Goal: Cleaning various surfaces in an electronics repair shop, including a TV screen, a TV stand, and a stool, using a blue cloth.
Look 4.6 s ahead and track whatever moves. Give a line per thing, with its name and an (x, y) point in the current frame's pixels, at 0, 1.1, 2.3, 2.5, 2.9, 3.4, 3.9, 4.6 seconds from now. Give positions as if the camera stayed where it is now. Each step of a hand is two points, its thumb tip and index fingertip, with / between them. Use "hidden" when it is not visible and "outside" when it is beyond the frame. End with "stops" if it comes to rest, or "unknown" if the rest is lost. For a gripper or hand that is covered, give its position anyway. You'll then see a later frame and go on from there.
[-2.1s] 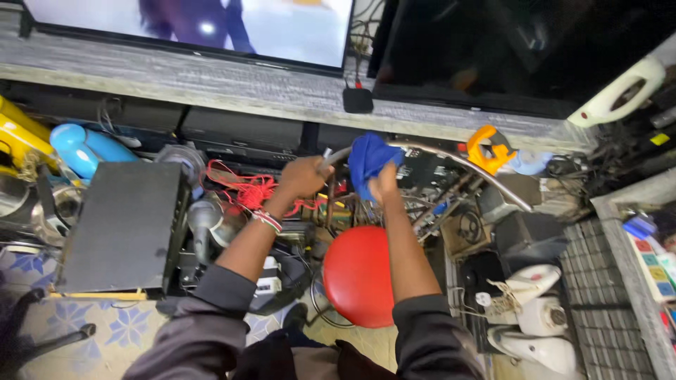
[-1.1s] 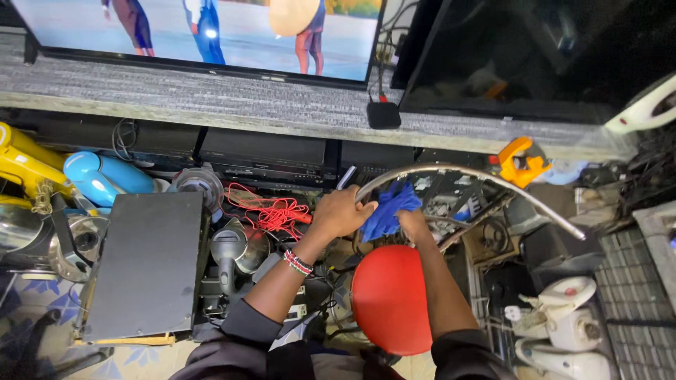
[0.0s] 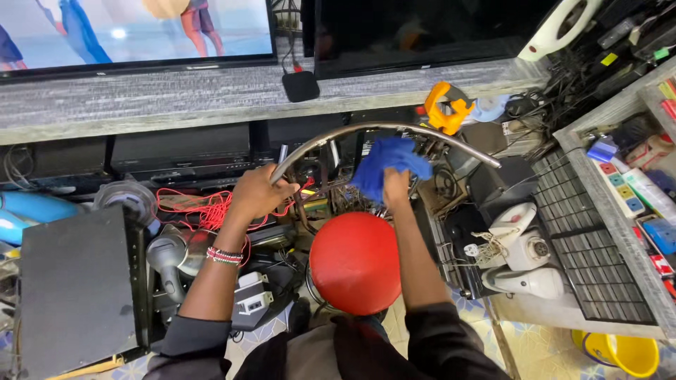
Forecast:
blue cloth: (387, 165) (364, 148) (391, 160) (390, 166) (388, 175) (389, 174) (434, 188) (399, 195)
red-seated stool with curved metal backrest: (357, 256) (350, 268) (362, 264) (363, 261) (356, 265) (349, 270) (364, 259) (392, 243)
left hand: (297, 188)/(284, 181) (294, 194)/(282, 183) (295, 204)/(285, 192) (297, 200)/(287, 190) (288, 198)/(280, 184) (286, 200)/(275, 187) (290, 200)/(282, 186) (304, 191)/(298, 188)
right hand: (372, 172)/(371, 163) (368, 140)/(365, 144) (397, 175)/(399, 178) (391, 179)/(394, 178) (382, 158)/(390, 153) (380, 161)/(383, 155) (433, 184)/(435, 181) (406, 205)/(406, 204)

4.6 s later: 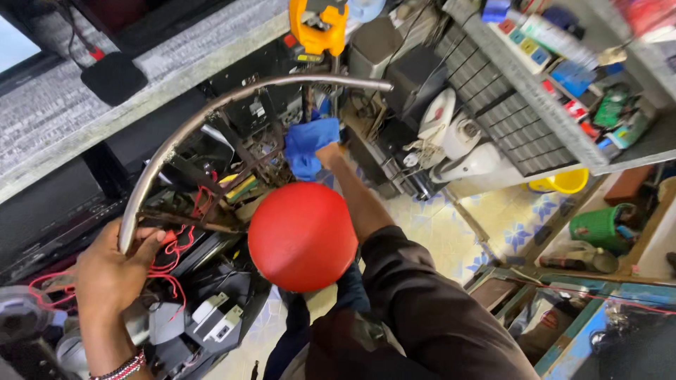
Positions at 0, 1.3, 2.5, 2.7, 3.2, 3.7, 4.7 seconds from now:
blue cloth: (309, 145) (301, 211) (235, 232) (222, 234) (234, 230) (296, 222) (300, 167)
red-seated stool with curved metal backrest: (302, 230) (281, 222) (265, 234) (260, 239) (261, 247) (273, 238) (274, 235)
left hand: (163, 234)/(156, 231) (153, 235)/(143, 229) (138, 237)/(130, 226) (134, 238)/(129, 227) (137, 237)/(132, 226) (142, 233)/(134, 224) (139, 232)/(133, 236)
right hand: (322, 151)/(320, 150) (286, 254)/(288, 202) (229, 243)/(231, 227) (215, 245)/(208, 229) (229, 234)/(225, 207) (275, 262)/(277, 216) (300, 187)/(299, 183)

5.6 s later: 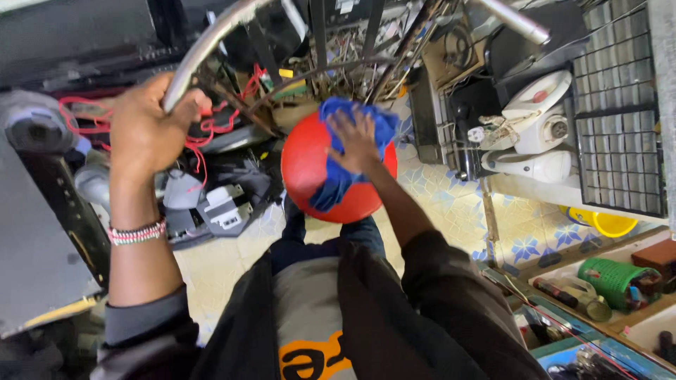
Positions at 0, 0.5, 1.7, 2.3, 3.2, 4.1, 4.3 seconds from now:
blue cloth: (352, 148) (358, 171) (364, 177) (327, 137) (365, 163) (316, 161) (272, 117)
red-seated stool with curved metal backrest: (336, 160) (334, 159) (329, 161) (328, 161) (326, 162) (329, 176) (327, 181)
left hand: (199, 101)/(201, 103) (195, 89)/(201, 89) (197, 85)/(202, 81) (194, 87)/(200, 88) (196, 89)/(201, 86) (154, 65)/(202, 95) (138, 63)/(202, 92)
right hand: (322, 147)/(331, 114) (376, 147)/(398, 147) (336, 207)/(353, 162) (294, 156)/(308, 113) (339, 176)/(357, 143) (319, 146)/(308, 140) (271, 113)/(257, 95)

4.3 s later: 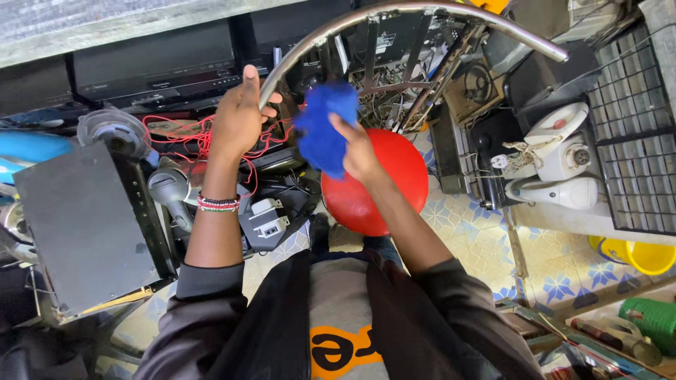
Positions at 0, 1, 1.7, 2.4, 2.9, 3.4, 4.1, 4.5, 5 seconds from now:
blue cloth: (326, 127) (281, 104) (369, 32) (274, 106) (359, 191) (365, 192) stops
red-seated stool with curved metal backrest: (376, 177) (377, 182) (372, 177) (378, 177) (382, 166) (381, 172) (437, 204) (493, 240) (511, 263)
left hand: (248, 67)/(280, 98) (235, 55)/(278, 77) (271, 81)/(280, 73) (270, 74)/(251, 59) (291, 95)/(279, 83) (282, 97)/(284, 70) (398, 166)/(409, 107) (471, 219)/(485, 166) (512, 274)/(515, 217)
right hand: (332, 118)/(318, 106) (270, 122)/(269, 100) (340, 5)/outside (272, 111)/(266, 89) (374, 195)/(379, 185) (420, 204)/(403, 211) (475, 238)/(459, 232) (533, 271)/(510, 277) (550, 296)/(528, 302)

